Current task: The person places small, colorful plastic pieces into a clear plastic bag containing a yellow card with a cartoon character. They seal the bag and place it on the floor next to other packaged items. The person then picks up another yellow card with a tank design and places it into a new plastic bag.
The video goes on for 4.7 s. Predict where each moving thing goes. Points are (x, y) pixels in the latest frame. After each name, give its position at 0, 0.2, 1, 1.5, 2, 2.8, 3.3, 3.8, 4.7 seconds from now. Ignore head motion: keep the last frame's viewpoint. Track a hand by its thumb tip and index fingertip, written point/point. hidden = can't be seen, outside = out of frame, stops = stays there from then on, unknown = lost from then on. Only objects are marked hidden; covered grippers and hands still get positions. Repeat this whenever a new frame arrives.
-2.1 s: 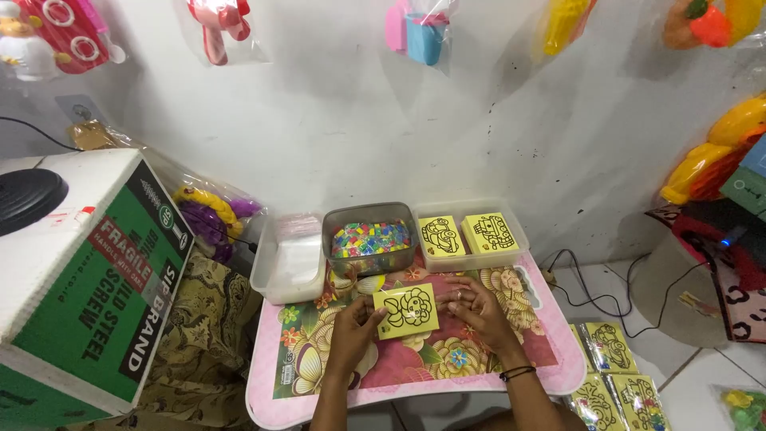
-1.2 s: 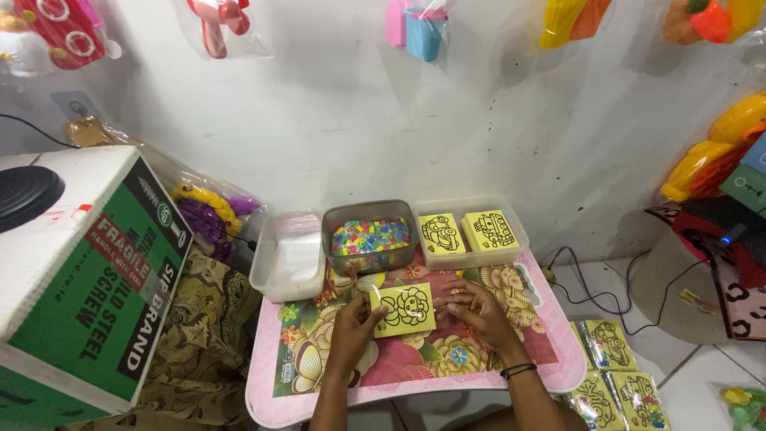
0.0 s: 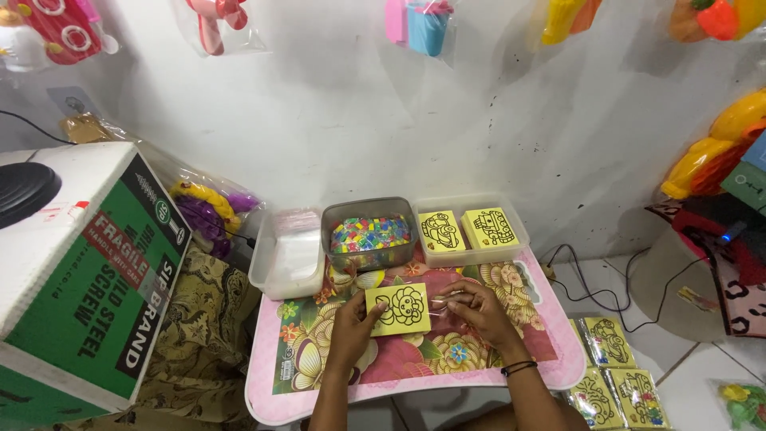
right hand: (447, 305)/(441, 295) (448, 304)/(443, 293) (452, 295)/(453, 281) (453, 293)/(455, 277) (448, 296)/(454, 274) (455, 292)/(460, 276) (464, 272)/(467, 260) (357, 279)/(343, 273) (354, 283)/(346, 287)

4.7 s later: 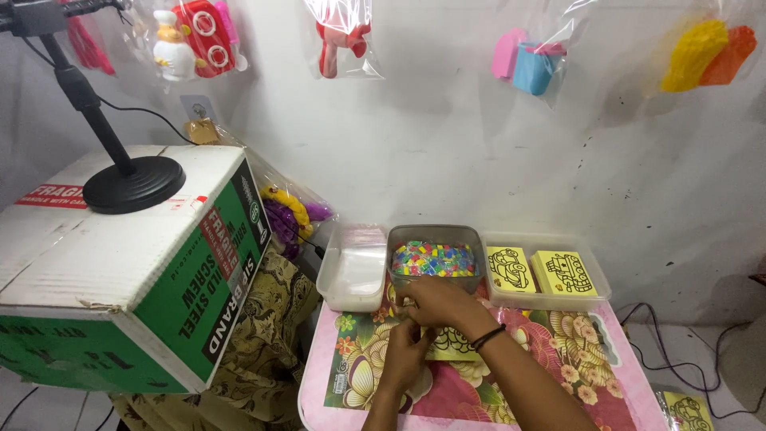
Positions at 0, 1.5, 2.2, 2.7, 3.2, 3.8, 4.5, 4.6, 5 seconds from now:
thin small stick: hidden (519, 309) (519, 309) (523, 318) hidden hidden hidden hidden (537, 325)
left hand: (437, 327)/(433, 334) (441, 329)/(442, 319) stops
right hand: (414, 308)/(405, 311) (531, 317)/(530, 321) (526, 324)/(525, 320) (522, 334)/(521, 334) (525, 329)/(529, 327) (522, 338)/(529, 346) (530, 334)/(537, 326) (530, 331)/(535, 328) (539, 328)/(535, 320)

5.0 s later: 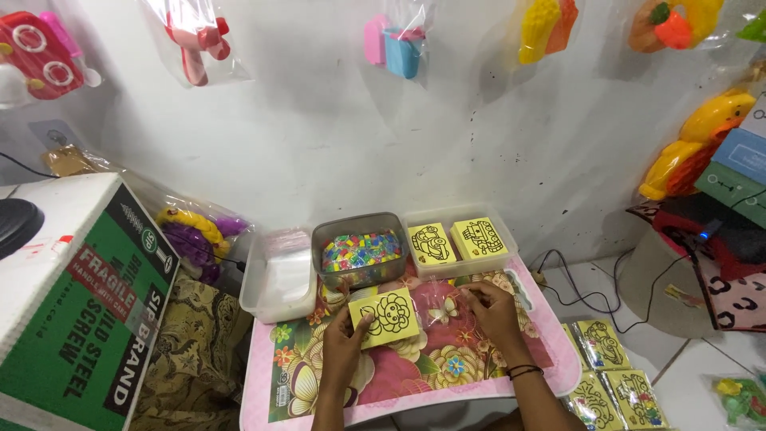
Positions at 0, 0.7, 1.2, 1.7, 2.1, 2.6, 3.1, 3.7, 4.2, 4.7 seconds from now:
thin small stick: (461, 291) (449, 308) (432, 312) (428, 306) (428, 313) (427, 322) (427, 332) (425, 314) (424, 298) hidden
left hand: (373, 314)/(372, 306) (373, 314)/(374, 306) (372, 313)/(374, 307) (371, 313)/(374, 307) (372, 314)/(373, 305) (387, 328)/(375, 306) (382, 326)/(371, 304) (384, 327)/(374, 304) (380, 324)/(370, 299) (373, 322)/(364, 305)
right hand: (463, 293)/(459, 287) (452, 313)/(450, 308) (436, 315)/(434, 307) (419, 314)/(417, 305) (408, 326)/(404, 319) (407, 328)/(403, 323) (413, 324)/(411, 316) (410, 327)/(407, 323) (444, 291)/(412, 308) (449, 289)/(441, 293)

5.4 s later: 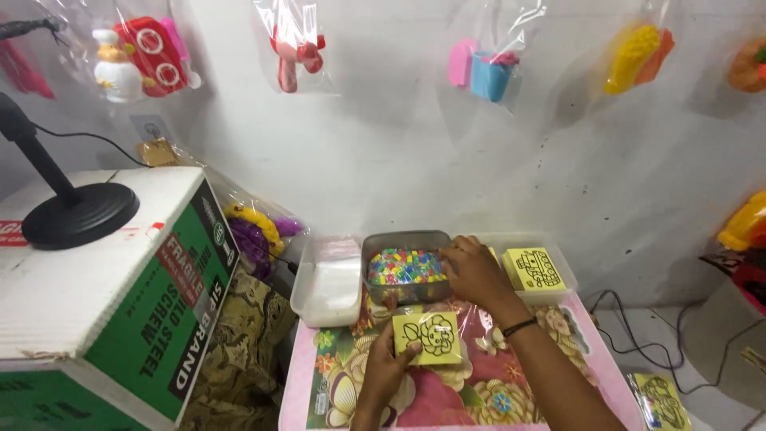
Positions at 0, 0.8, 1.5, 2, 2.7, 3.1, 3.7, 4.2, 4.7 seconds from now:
bunch of small colorful plastic pieces: hidden hidden (417, 250) (499, 307) (488, 331) (468, 328) (468, 333) (445, 335) (437, 330)
right hand: (444, 265)/(440, 257) (421, 254)/(388, 251) (418, 247)/(410, 250) (509, 304)/(500, 296) (497, 333)/(494, 319) (481, 331)/(479, 320) (479, 334)/(482, 326) (478, 325)/(471, 321) (446, 334)/(457, 329)

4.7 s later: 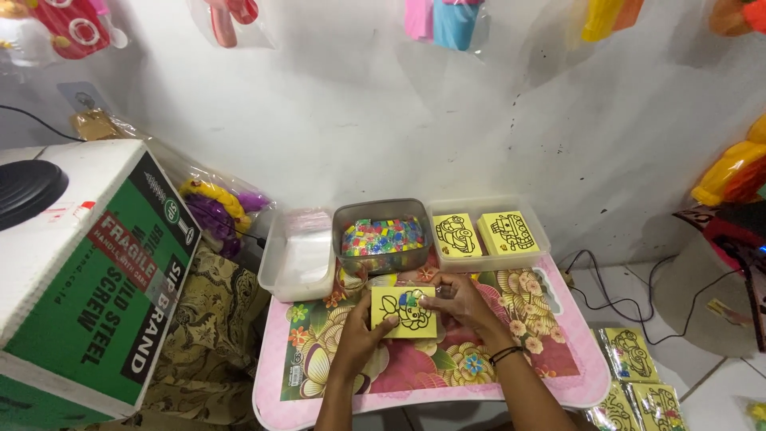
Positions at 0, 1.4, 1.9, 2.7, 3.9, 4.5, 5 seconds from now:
clear plastic bag with yellow cartoon card: (406, 311) (411, 322) (413, 324) (413, 324) (414, 325) (400, 302) (420, 298)
bunch of small colorful plastic pieces: (409, 298) (401, 311) (403, 311) (402, 308) (394, 309) (377, 296) (403, 302)
left hand: (400, 316)/(390, 290) (400, 314)/(402, 311) (401, 316)/(403, 310) (401, 315)/(404, 311) (403, 315)/(406, 312) (384, 303)/(386, 294) (391, 309)/(391, 322)
right hand: (419, 301)/(430, 295) (419, 308)/(436, 309) (421, 304)/(428, 306) (421, 305)/(431, 307) (415, 310)/(430, 304) (447, 310)/(426, 306) (432, 307)/(439, 305)

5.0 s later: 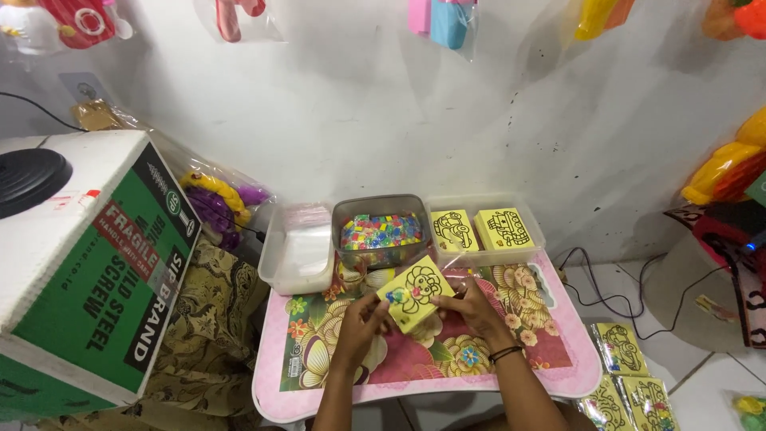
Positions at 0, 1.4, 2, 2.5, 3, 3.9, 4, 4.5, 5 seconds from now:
clear plastic bag with yellow cartoon card: (418, 292) (396, 303) (397, 303) (400, 308) (402, 308) (411, 317) stops
bunch of small colorful plastic pieces: (401, 296) (391, 310) (392, 310) (396, 314) (398, 315) (407, 334) stops
left hand: (389, 302)/(389, 315) (405, 311)/(390, 284) (404, 312)/(387, 284) (408, 318)/(395, 287) (409, 320)/(395, 287) (387, 297)/(390, 304) (387, 297)/(391, 305) (389, 300)/(378, 273) (390, 302)/(392, 291)
right hand: (430, 302)/(436, 299) (417, 311)/(419, 314) (411, 318)/(411, 308) (418, 298)/(424, 311) (420, 296)/(426, 306) (427, 295)/(434, 291) (427, 296)/(434, 276) (428, 296)/(420, 288) (429, 297)/(422, 289)

